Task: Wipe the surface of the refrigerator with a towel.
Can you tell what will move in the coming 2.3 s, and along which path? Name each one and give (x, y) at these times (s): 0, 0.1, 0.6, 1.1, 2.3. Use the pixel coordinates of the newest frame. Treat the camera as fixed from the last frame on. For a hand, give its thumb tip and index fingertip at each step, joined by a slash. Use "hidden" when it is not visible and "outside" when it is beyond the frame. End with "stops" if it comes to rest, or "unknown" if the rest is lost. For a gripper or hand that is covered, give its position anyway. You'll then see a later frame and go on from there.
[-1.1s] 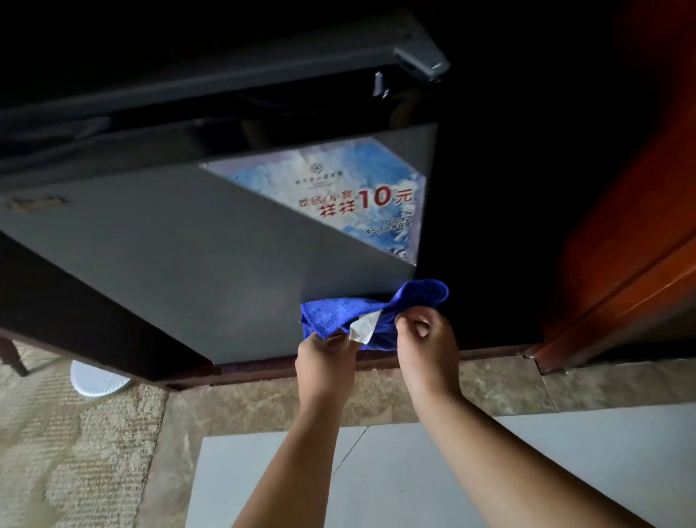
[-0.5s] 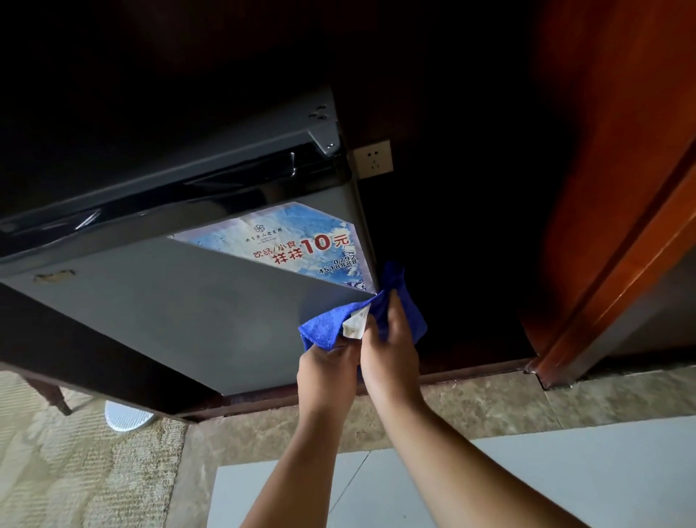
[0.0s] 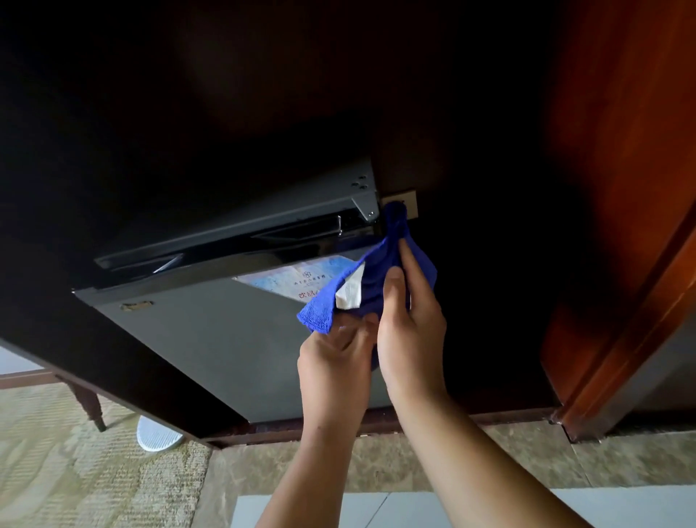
blue towel with white tag: (370, 277) (360, 265) (394, 261) (410, 355) (260, 342)
left hand: (368, 323)/(355, 355) (372, 292)/(382, 308) (412, 310)/(429, 315) (407, 397)/(431, 392) (234, 333)/(264, 356)
right hand: (394, 271)/(398, 239) (395, 240)/(389, 215) (405, 221)/(397, 237) (413, 321)/(403, 338) (255, 335)/(259, 338)

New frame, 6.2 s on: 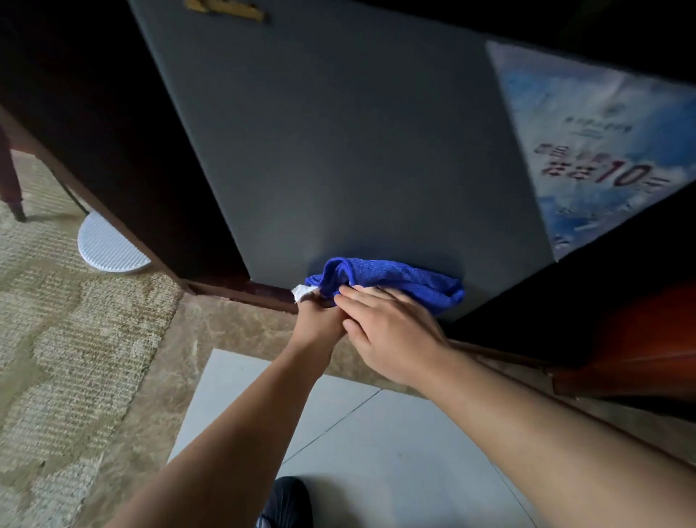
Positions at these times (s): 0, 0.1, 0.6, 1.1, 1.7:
blue towel with white tag: (381, 284) (396, 284) (395, 356) hidden hidden
left hand: (357, 306)/(363, 298) (362, 307)/(364, 296) (340, 410)/(341, 346) unknown
right hand: (348, 321)/(338, 302) (363, 321)/(350, 299) (472, 397)/(476, 262) unknown

